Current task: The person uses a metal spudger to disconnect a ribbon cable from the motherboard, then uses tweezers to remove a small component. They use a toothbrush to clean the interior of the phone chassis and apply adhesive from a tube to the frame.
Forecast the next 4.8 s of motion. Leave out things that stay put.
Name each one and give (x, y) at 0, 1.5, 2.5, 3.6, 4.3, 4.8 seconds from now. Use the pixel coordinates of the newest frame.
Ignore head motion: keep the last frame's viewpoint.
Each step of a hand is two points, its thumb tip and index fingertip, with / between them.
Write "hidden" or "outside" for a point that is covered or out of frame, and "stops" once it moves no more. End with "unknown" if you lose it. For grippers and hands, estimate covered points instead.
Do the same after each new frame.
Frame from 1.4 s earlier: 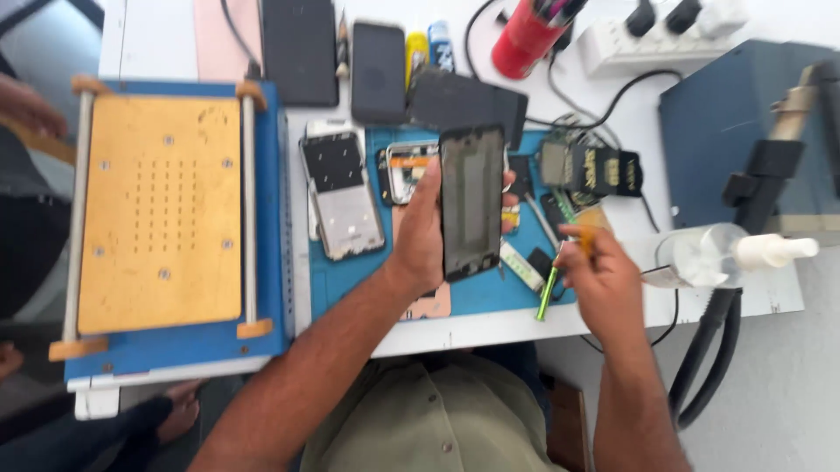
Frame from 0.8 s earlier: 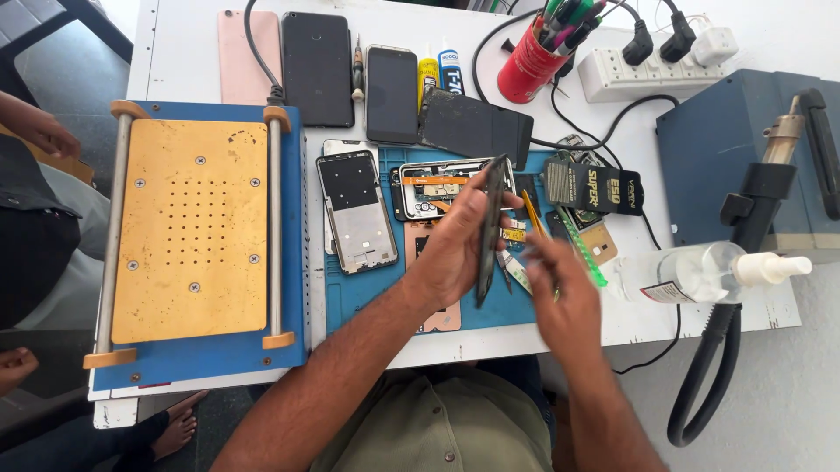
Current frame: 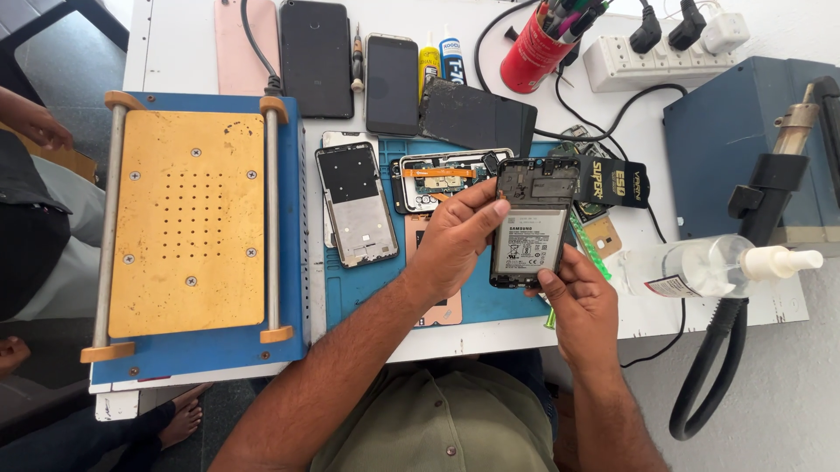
black phone chassis with Samsung battery: (533, 223) (527, 230) (489, 215) (502, 236) (470, 207) (471, 208)
green toothbrush: (583, 237) (583, 237) (584, 230) (566, 228) (514, 300) (506, 308)
left hand: (501, 204)/(521, 188) (505, 214)/(520, 201) (496, 202)/(520, 185) (509, 223)/(532, 199) (461, 188)/(481, 158) (465, 194)/(491, 165)
right hand: (544, 271)/(547, 240) (541, 279)/(541, 246) (589, 250)/(593, 233) (595, 267)/(578, 227) (552, 326)/(534, 303) (551, 329)/(531, 299)

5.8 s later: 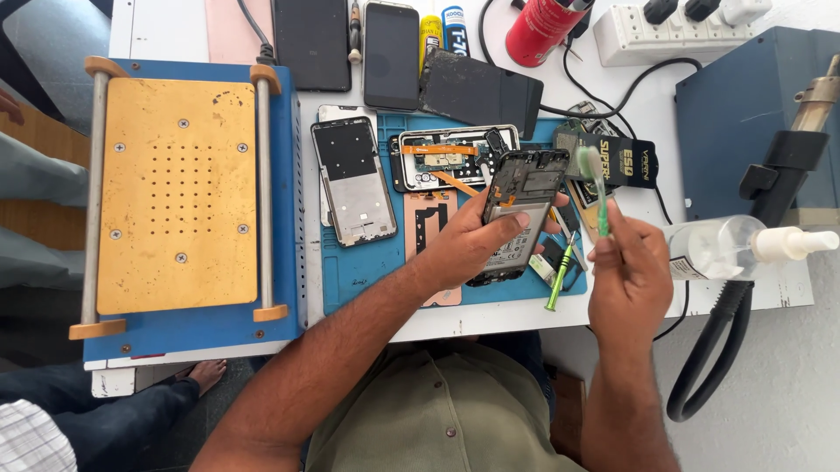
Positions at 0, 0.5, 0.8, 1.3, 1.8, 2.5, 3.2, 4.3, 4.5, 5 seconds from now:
black phone chassis with Samsung battery: (517, 216) (521, 235) (519, 224) (523, 248) (522, 250) (519, 230) (501, 203) (515, 268) (512, 265) (505, 270)
green toothbrush: (601, 203) (582, 219) (542, 249) (597, 213) (622, 202) (583, 202) (574, 183) stops
yellow tweezers: (555, 209) (555, 209) (555, 209) (555, 209) (555, 209) (555, 209) (571, 184) (545, 159) (521, 152) (487, 164)
left hand: (523, 217)/(544, 192) (528, 261)/(542, 183) (524, 252)/(539, 174) (521, 262)/(562, 235) (512, 268)/(566, 230) (519, 242)/(549, 212) (506, 192)/(533, 170) (532, 260)/(561, 240) (529, 261)/(557, 237) (528, 255)/(552, 238)
right hand: (595, 236)/(604, 206) (599, 253)/(593, 221) (588, 276)/(565, 243) (625, 249)/(613, 217) (610, 225)/(630, 188) (582, 224)/(595, 195) (557, 204)/(561, 194) (578, 227)/(597, 208) (576, 222)/(596, 204) (547, 232)/(564, 218)

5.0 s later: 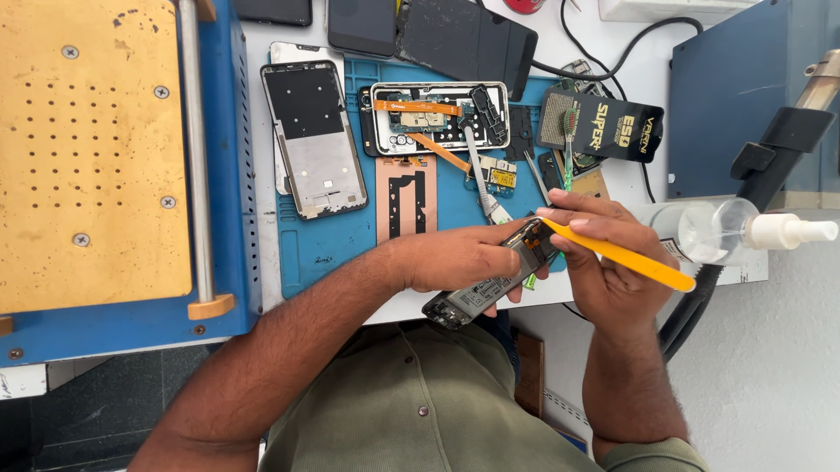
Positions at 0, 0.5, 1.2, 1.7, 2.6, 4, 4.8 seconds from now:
black phone chassis with Samsung battery: (497, 273) (500, 278) (504, 286) (499, 292) (521, 276) (518, 189) (481, 173)
yellow tweezers: (617, 253) (634, 235) (649, 229) (625, 245) (662, 243) (715, 174) (602, 221)
left hand: (527, 260)/(552, 235) (519, 273)/(547, 257) (523, 277)/(549, 275) (519, 285)/(543, 276) (518, 279)/(558, 248) (516, 199)/(527, 153) (483, 183)/(483, 127)
right hand: (555, 236)/(578, 222) (569, 231)/(587, 214) (584, 233)/(592, 216) (573, 248)/(575, 234) (600, 242)/(611, 224) (646, 176)/(649, 176) (581, 246)/(587, 246)

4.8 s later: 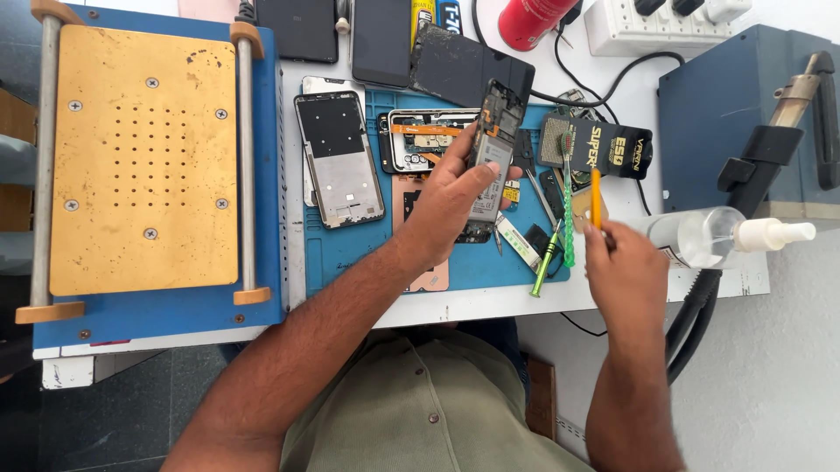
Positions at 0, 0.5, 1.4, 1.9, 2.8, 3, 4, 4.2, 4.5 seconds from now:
black phone chassis with Samsung battery: (491, 160) (495, 186) (497, 175) (515, 173) (519, 184) (529, 193) (543, 187) (539, 186) (525, 175)
green toothbrush: (568, 203) (568, 203) (574, 191) (548, 191) (556, 186) (584, 163) (610, 162) (606, 159) (617, 161)
yellow tweezers: (596, 199) (582, 244) (579, 226) stops
left hand: (493, 165)/(491, 124) (496, 191)/(493, 145) (497, 194)/(496, 136) (515, 195)/(519, 138) (518, 203)/(519, 148) (527, 210)/(533, 152) (534, 216)/(549, 157) (530, 211)/(547, 153) (505, 182)/(522, 144)
right hand: (581, 230)/(586, 232) (581, 272)/(590, 264) (584, 225)/(584, 205) (586, 207)/(575, 189) (611, 205)/(590, 189) (633, 201)/(615, 184) (623, 208)/(617, 184) (625, 204)/(629, 175) (627, 204)/(628, 177)

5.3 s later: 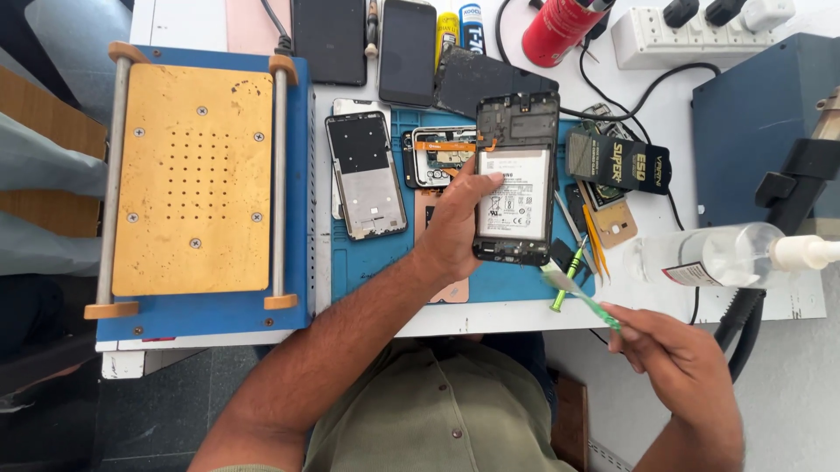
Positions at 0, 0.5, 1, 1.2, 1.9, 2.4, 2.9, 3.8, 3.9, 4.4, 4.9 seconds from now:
black phone chassis with Samsung battery: (514, 178) (498, 182) (469, 166) (468, 166) (499, 169) (493, 164) (498, 175) (483, 166) (483, 165) (478, 164) (473, 172)
green toothbrush: (593, 305) (562, 282) (538, 258) (499, 279) (554, 269) (527, 276) (554, 282) (522, 281) (539, 271) (535, 271) (520, 278)
left hand: (496, 181)/(511, 160) (481, 173)/(525, 146) (440, 151)/(497, 131) (442, 158)/(498, 138) (461, 150)/(527, 141) (454, 141)/(525, 135) (457, 154)/(525, 150) (426, 142)/(511, 133) (425, 140)/(510, 131) (423, 139)/(501, 128) (419, 143)/(495, 136)
right hand: (622, 329)/(604, 302) (564, 322)/(564, 288) (538, 300)/(536, 268) (526, 307)/(519, 275) (554, 301)/(548, 272) (541, 304)/(535, 275) (558, 311)/(557, 284) (525, 309)/(520, 282) (532, 306)/(527, 277) (538, 299)/(529, 277) (526, 318)/(529, 281)

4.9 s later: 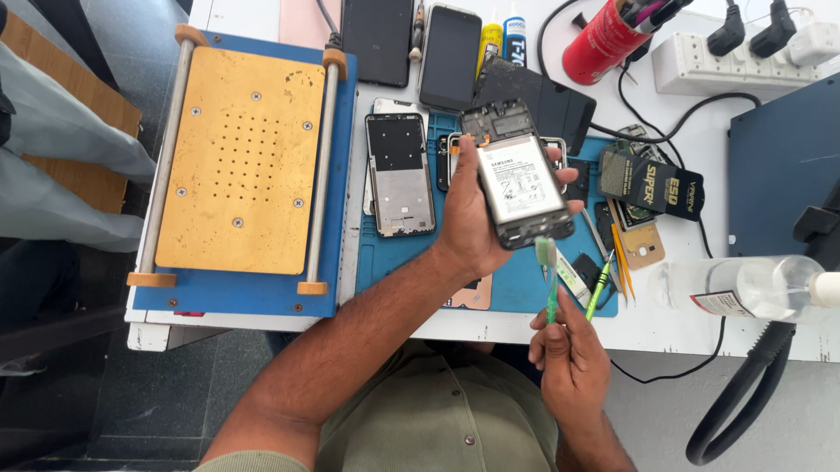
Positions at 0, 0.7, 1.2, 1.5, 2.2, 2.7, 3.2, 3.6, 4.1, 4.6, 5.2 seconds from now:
black phone chassis with Samsung battery: (516, 174) (515, 180) (515, 183) (524, 183) (570, 212) (561, 229) (552, 228) (545, 227) (536, 249) (529, 222) (548, 211)
green toothbrush: (551, 288) (513, 294) (519, 304) (529, 320) (544, 328) (524, 354) (519, 356) (507, 354) (508, 360) (511, 346) (526, 328)
left hand: (463, 140)/(542, 141) (467, 146)/(532, 151) (466, 151)/(531, 152) (474, 155)/(549, 157) (519, 215)/(585, 205) (508, 227)/(577, 221) (496, 218)/(573, 223) (489, 220)/(562, 223) (491, 245)/(562, 241) (482, 208)/(554, 211) (506, 187)/(570, 200)
right hand: (554, 330)/(559, 292) (520, 324)/(523, 293) (523, 337)/(527, 307) (535, 350)/(540, 319) (543, 363)/(551, 332) (524, 390)/(531, 358) (520, 389)/(525, 357) (508, 387)/(512, 353) (507, 393)/(517, 359) (511, 375)/(515, 345) (530, 363)/(536, 332)

